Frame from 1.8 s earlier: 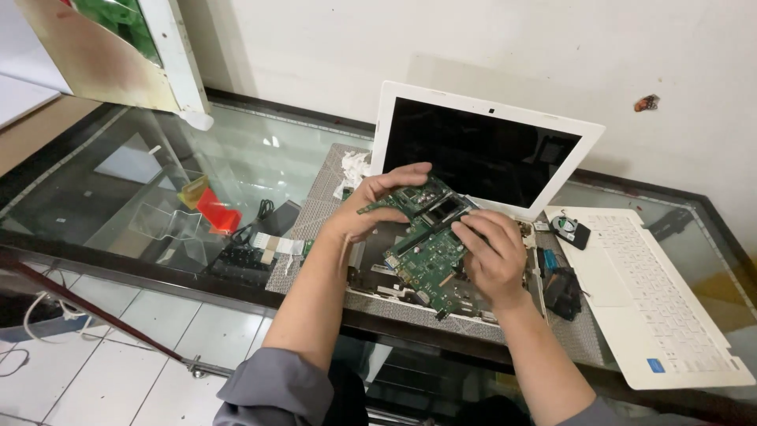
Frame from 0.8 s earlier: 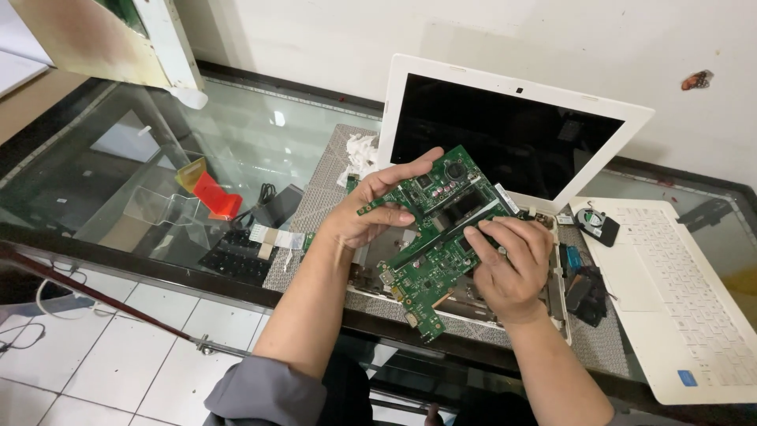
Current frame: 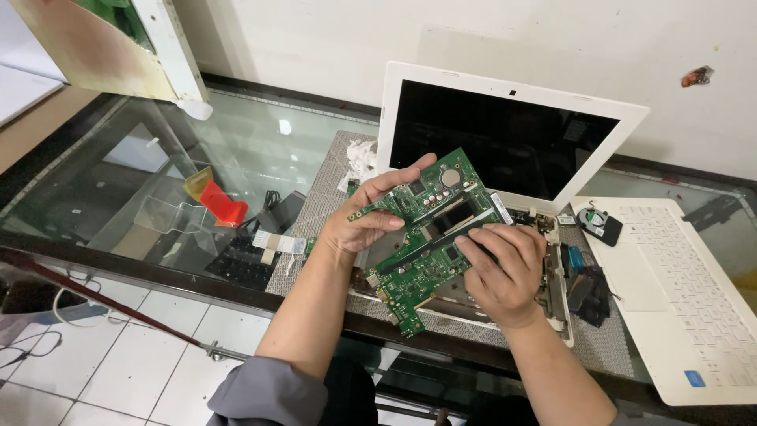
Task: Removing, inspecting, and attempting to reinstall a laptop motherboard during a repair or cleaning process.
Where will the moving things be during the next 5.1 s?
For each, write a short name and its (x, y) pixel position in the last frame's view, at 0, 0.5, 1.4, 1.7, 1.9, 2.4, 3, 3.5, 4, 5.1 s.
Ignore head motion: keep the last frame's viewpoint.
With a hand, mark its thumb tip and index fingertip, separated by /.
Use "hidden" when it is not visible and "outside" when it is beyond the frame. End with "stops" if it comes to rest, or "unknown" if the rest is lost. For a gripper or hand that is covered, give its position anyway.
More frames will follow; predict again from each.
green laptop motherboard: (431, 232) (430, 232) (468, 204) (459, 212) (455, 217) (452, 226) (433, 244) (432, 248) (432, 247) (442, 236)
left hand: (404, 231)/(418, 173) (401, 228)/(417, 174) (420, 194)/(415, 194) (417, 194)/(407, 201) (418, 194)/(403, 204) (419, 199)/(402, 208) (406, 214)/(399, 197) (399, 213)/(396, 201) (401, 214)/(396, 198) (414, 189)/(408, 172)
right hand: (489, 246)/(452, 238) (491, 249)/(452, 236) (466, 232)/(481, 218) (483, 216)/(478, 236) (488, 217)/(486, 240) (490, 211)/(486, 232) (470, 240)/(469, 256) (464, 246)/(463, 250) (557, 206)/(544, 217) (506, 211)/(508, 201)

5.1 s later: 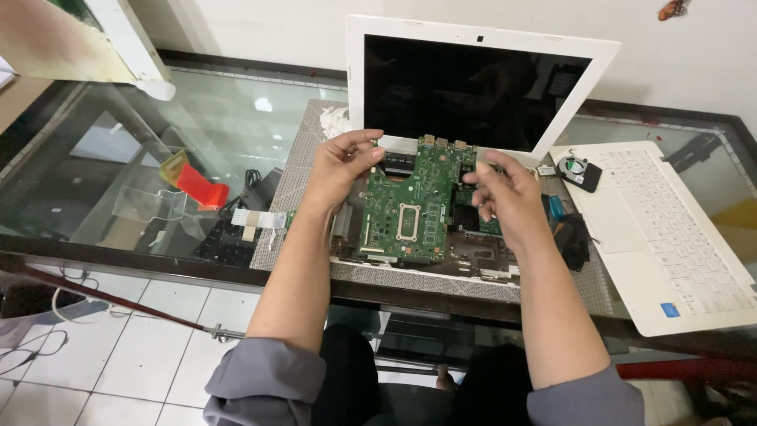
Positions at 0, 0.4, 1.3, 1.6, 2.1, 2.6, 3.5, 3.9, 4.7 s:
green laptop motherboard: (419, 198) (414, 206) (412, 174) (399, 211) (395, 216) (395, 217) (413, 175) (409, 185) (406, 223)
left hand: (386, 151)/(379, 135) (389, 150)/(382, 133) (375, 147)/(371, 138) (379, 162)/(374, 153) (380, 174)/(374, 161) (383, 178)/(374, 169) (379, 179)/(376, 159) (377, 178)/(379, 159) (406, 187)/(409, 162)
right hand: (481, 165)/(484, 156) (469, 174)/(474, 197) (500, 165)/(469, 191) (457, 206)/(454, 179) (443, 222)/(441, 206) (443, 217)/(440, 208) (466, 190)/(470, 172) (504, 163)/(475, 171) (447, 199)/(441, 201)

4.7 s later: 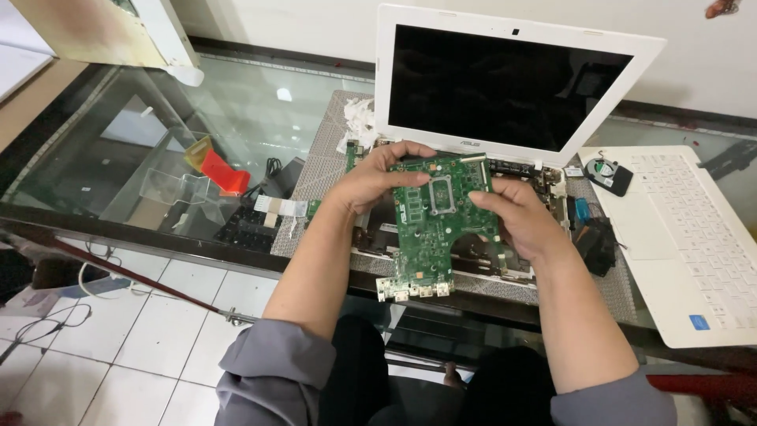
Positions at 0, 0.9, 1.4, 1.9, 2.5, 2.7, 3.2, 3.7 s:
green laptop motherboard: (428, 217) (441, 194) (421, 201) (424, 210) stops
left hand: (431, 180)/(436, 155) (403, 164)/(401, 153) (384, 157)/(379, 140) (400, 172)/(392, 154) (407, 178)/(378, 151) (410, 179)/(379, 151) (409, 169)/(376, 154) (358, 147)/(360, 143)
right hand: (471, 194)/(465, 196) (502, 181)/(491, 193) (471, 226)/(471, 238) (468, 243)/(478, 256) (471, 232)/(477, 248) (474, 225)/(479, 243) (460, 262)/(478, 256) (465, 266)/(475, 257)

